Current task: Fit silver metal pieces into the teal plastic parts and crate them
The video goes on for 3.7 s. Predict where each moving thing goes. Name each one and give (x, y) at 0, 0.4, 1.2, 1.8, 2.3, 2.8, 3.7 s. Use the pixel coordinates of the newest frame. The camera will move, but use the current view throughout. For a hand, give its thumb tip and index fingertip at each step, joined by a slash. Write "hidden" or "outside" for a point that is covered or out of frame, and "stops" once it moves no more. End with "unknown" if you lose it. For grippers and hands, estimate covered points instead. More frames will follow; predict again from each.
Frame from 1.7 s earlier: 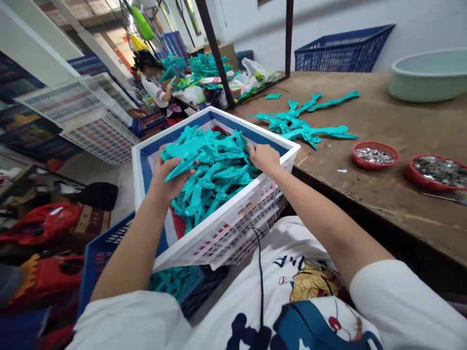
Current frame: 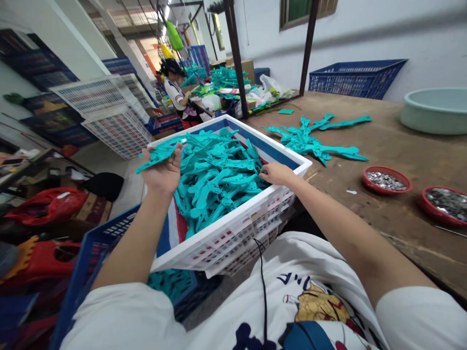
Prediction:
teal plastic part: (162, 153) (161, 149) (171, 129) (196, 128) (234, 163) (244, 178) (244, 178)
left hand: (142, 144)/(156, 150) (145, 145)/(151, 146) (192, 161)/(180, 154) (198, 166)/(201, 163) (219, 182)/(220, 165) (219, 199)/(235, 185) (222, 192)/(237, 185)

